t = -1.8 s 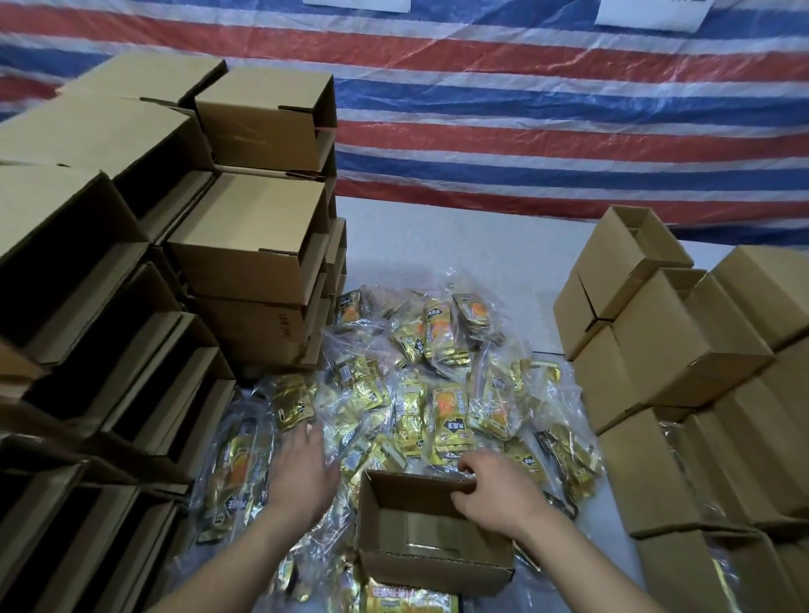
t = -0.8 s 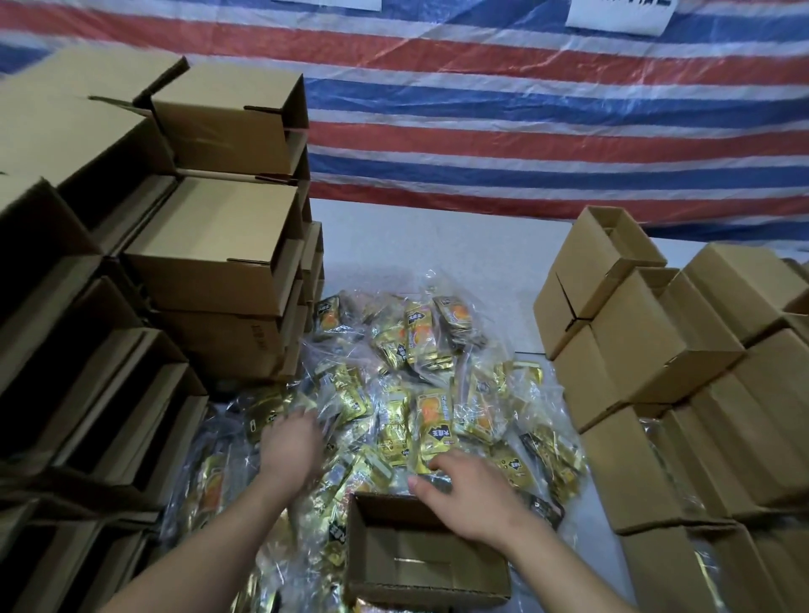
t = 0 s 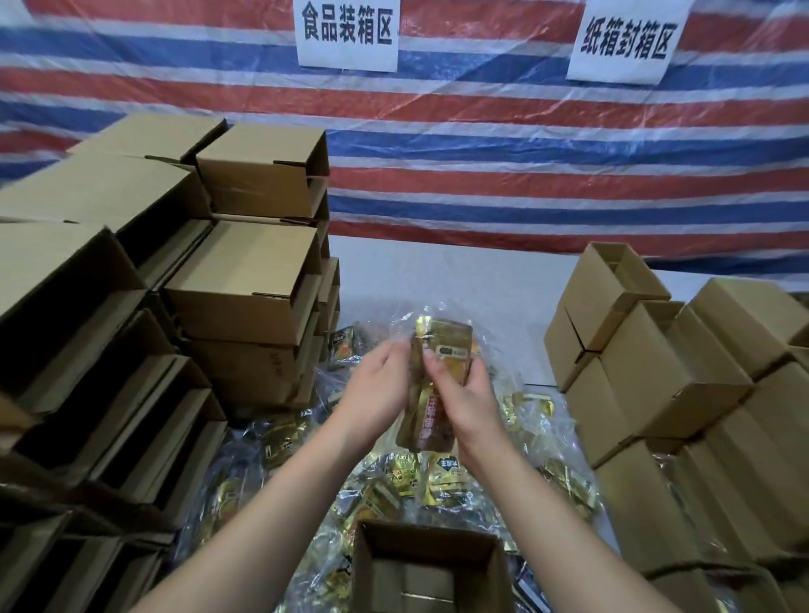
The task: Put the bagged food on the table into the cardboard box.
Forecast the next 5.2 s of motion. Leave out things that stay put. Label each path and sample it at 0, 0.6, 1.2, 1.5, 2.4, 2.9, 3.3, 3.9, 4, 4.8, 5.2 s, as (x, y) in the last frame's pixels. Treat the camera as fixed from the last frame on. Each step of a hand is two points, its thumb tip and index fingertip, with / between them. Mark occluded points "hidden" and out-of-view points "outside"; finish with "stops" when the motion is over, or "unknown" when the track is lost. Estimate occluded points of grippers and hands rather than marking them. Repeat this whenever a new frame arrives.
small open cardboard box: (430, 575) (430, 575) (428, 606) (431, 592) (431, 584) (430, 581) (439, 573) stops
clear bag of gold snack packets: (434, 383) (474, 414) (415, 550) (420, 578) (410, 578) (404, 577) (428, 575) stops
clear bag of gold snack packets: (284, 437) (284, 437) (284, 437) (284, 437) (284, 437) (284, 437) (284, 437) (280, 432) (281, 433) (340, 390) (438, 370)
left hand: (405, 332)/(436, 346) (444, 334)/(452, 352) (375, 510)/(383, 513) (379, 503)/(385, 523) (377, 505)/(383, 518) (377, 505)/(383, 521) (379, 497)/(386, 519) (306, 434)/(278, 426) (312, 437)/(274, 424) (354, 408)/(327, 397) (450, 395)/(414, 346)
right hand: (421, 351)/(433, 347) (444, 394)/(453, 376) (412, 587)/(401, 542) (408, 598)/(404, 565) (387, 577)/(411, 591) (395, 566)/(413, 589) (429, 471)/(434, 488) (431, 456)/(438, 484) (428, 451)/(437, 477) (386, 396)/(387, 404) (427, 362)/(398, 368)

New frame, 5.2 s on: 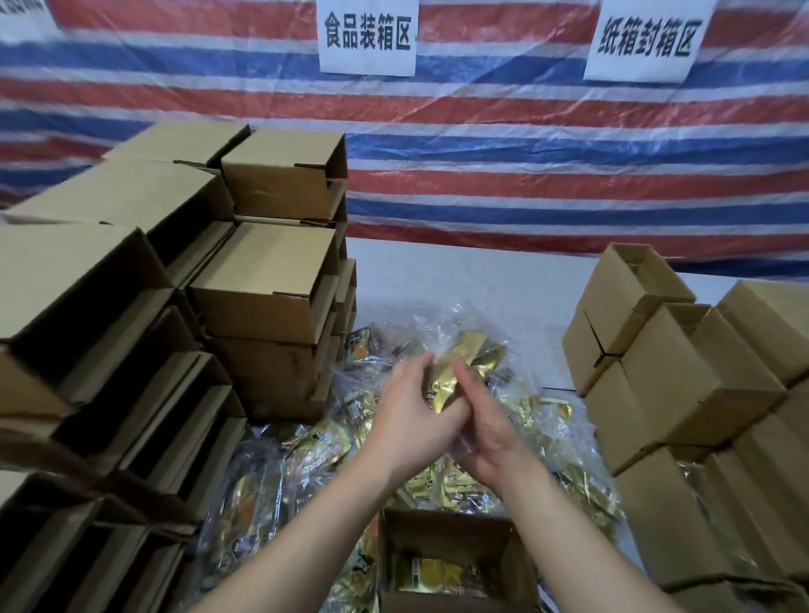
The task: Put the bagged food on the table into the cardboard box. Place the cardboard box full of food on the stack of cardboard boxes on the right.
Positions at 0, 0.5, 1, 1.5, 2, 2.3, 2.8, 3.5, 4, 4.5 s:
small open cardboard box: (455, 566) (455, 566) (452, 586) (451, 583) (454, 584) (449, 586) (455, 583) (479, 548) (595, 468) (697, 500)
clear bag of gold snack packets: (455, 370) (538, 427) (432, 550) (422, 569) (424, 575) (428, 571) (439, 578) (476, 538) (647, 471) (779, 506)
left hand: (467, 395)/(431, 346) (430, 448)/(423, 428) (394, 502)/(404, 519) (393, 502)/(401, 524) (397, 502)/(405, 522) (397, 505)/(404, 525) (397, 505)/(405, 524) (427, 455)/(436, 461) (640, 456)/(593, 423) (748, 478)/(733, 472)
right hand: (444, 362)/(415, 368) (529, 409)/(518, 411) (442, 559)/(428, 553) (417, 580)/(405, 539) (420, 557)/(436, 597) (397, 571)/(408, 571) (449, 532)/(442, 495) (506, 498)/(503, 504) (694, 466)/(686, 468) outside

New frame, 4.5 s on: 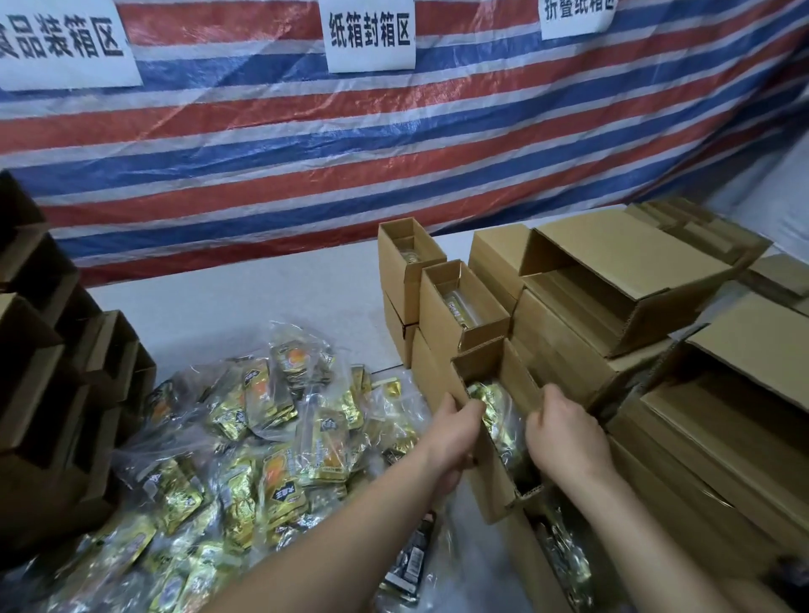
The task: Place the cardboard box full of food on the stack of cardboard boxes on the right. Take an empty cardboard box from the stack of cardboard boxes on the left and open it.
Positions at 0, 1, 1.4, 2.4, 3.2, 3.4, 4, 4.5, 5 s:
small open cardboard box: (498, 423) (525, 390) (521, 389) (389, 434) stops
clear bag of gold snack packets: (498, 421) (523, 389) (519, 387) (514, 386) hidden hidden hidden hidden hidden
small open cardboard box: (25, 367) (25, 367) (25, 367) (25, 367) (25, 367) (25, 367) (3, 377) (156, 394) (226, 545)
left hand: (481, 405)/(479, 402) (504, 376)/(498, 379) (508, 377)/(494, 379) (323, 401)/(336, 405) (10, 426)/outside outside outside outside (126, 514)/(154, 504)
right hand: (538, 406)/(539, 402) (559, 383)/(554, 358) (552, 386)/(546, 366) (388, 375)/(388, 372) (150, 451)/(159, 438) (86, 417)/(108, 385) (47, 365)/(62, 315) (106, 326)/(103, 320) (224, 478)/(230, 481)

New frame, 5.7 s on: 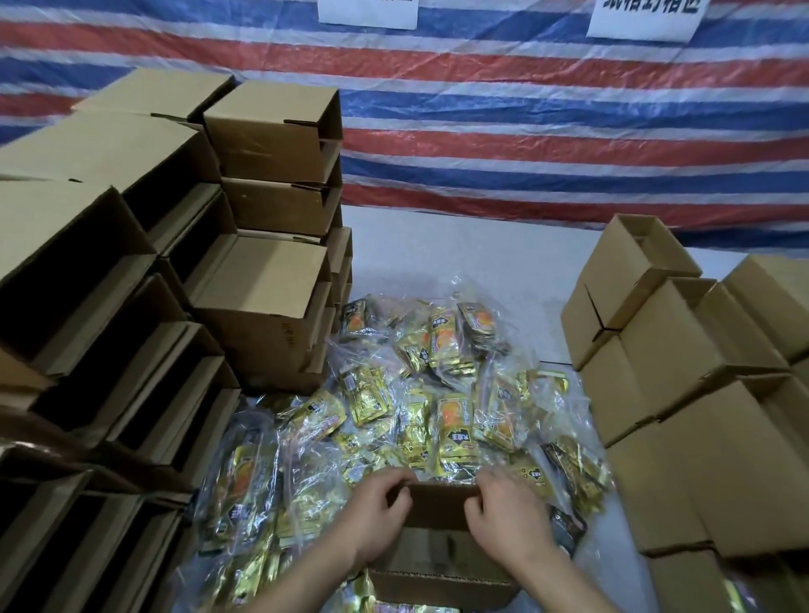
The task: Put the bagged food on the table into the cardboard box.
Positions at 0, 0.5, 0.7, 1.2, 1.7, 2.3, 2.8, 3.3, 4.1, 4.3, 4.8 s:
small open cardboard box: (442, 543) (439, 539) (444, 535) (444, 535) (444, 535) (444, 535) (444, 535) (444, 535) (437, 562) (440, 561) (438, 547)
clear bag of gold and orange snack packets: hidden hidden hidden (341, 481) (345, 467) (372, 397) (430, 368) (471, 369) (413, 501) (412, 512) (418, 539)
left hand: (410, 484)/(422, 480) (368, 444)/(379, 445) (344, 457)/(340, 423) (369, 478)/(352, 445) (378, 461)/(360, 459) (357, 367)/(345, 378) (424, 302)/(413, 302) (451, 305)/(440, 294) (393, 480)/(401, 474) (394, 466)/(403, 482) (387, 471)/(399, 492)
right hand: (471, 491)/(470, 486) (463, 479)/(466, 479) (446, 461)/(455, 471) (442, 446)/(451, 457) (451, 448)/(459, 461) (415, 398)/(433, 380) (427, 338)/(414, 342) (444, 349)/(424, 355) (436, 543)/(410, 468) (434, 546)/(412, 512) (436, 554)/(421, 525)

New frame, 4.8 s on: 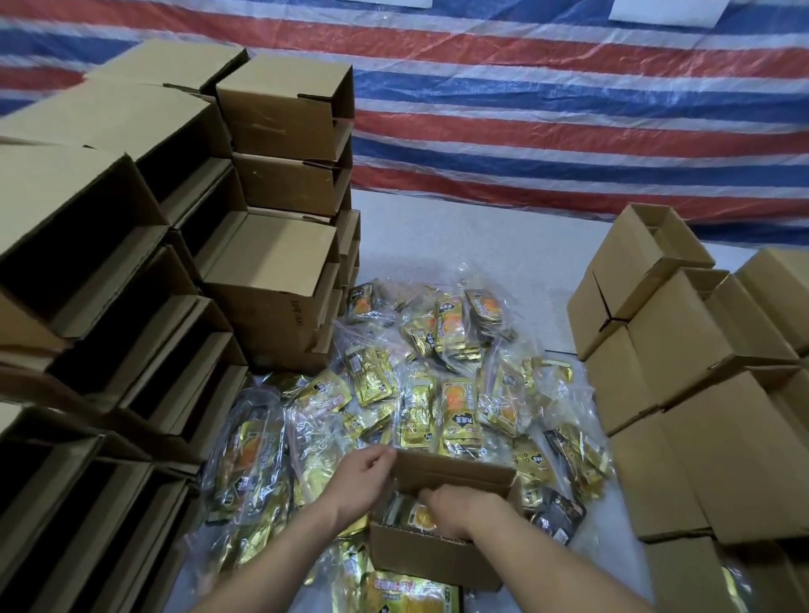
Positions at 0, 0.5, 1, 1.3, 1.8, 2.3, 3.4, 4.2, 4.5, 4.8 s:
small open cardboard box: (441, 521) (460, 526) (453, 525) (452, 523) (461, 518) (461, 518) (461, 518) (461, 518) (458, 530) (455, 525)
clear bag of gold and orange snack packets: (420, 516) (437, 527) (437, 524) (433, 523) (451, 525) (451, 525) (451, 525) (451, 525) (451, 525) hidden
clear bag of gold and orange snack packets: (319, 455) (319, 455) (319, 455) (319, 455) (319, 455) (326, 458) (459, 304) (525, 351) (454, 454) (432, 506)
left hand: (392, 448)/(403, 469) (408, 460)/(416, 474) (396, 466)/(405, 481) (398, 460)/(408, 473) (387, 441)/(391, 438) (349, 444)/(303, 425) (484, 309)/(465, 286) (444, 400)/(427, 370) (416, 454)/(419, 455) (417, 450)/(423, 465)
right hand: (437, 530)/(423, 503) (469, 548)/(473, 545) (414, 528)/(421, 530) (421, 501)/(439, 527) (449, 443)/(461, 460) (458, 418)/(469, 439) (468, 289)/(419, 295) (496, 352)/(493, 355) (447, 479)/(428, 433) (438, 527)/(429, 492)

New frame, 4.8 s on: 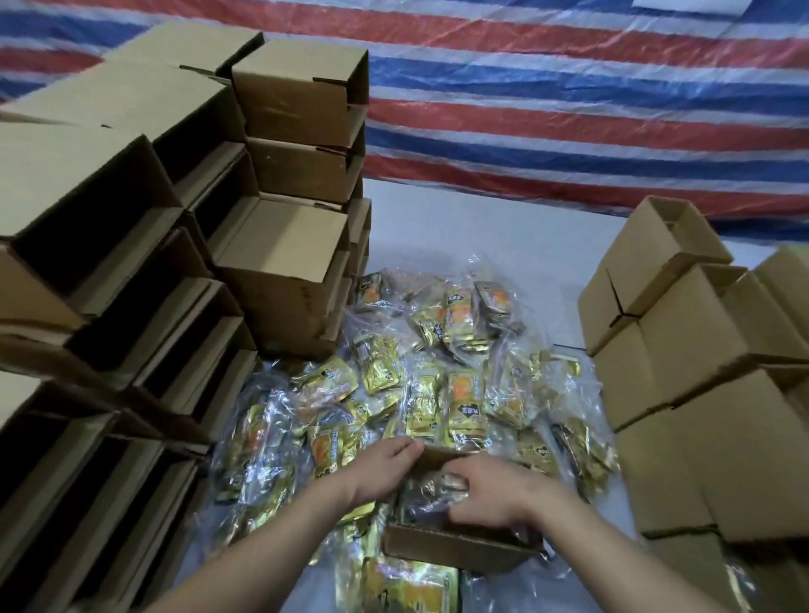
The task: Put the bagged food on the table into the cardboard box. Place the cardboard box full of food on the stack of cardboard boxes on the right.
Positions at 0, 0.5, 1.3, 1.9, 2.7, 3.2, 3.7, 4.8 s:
small open cardboard box: (459, 512) (465, 511) (462, 514) (469, 520) (685, 524) outside outside outside
clear bag of gold and orange snack packets: (436, 493) (442, 507) (433, 509) (462, 514) (688, 526) outside outside outside
left hand: (423, 438)/(428, 453) (421, 442)/(425, 460) (423, 447)/(426, 463) (428, 446)/(428, 446) (679, 511)/(624, 498) outside outside outside
right hand: (441, 513)/(433, 479) (439, 501)/(442, 499) (428, 502)/(427, 499) (481, 473)/(479, 469) (722, 515)/(722, 524) outside outside outside

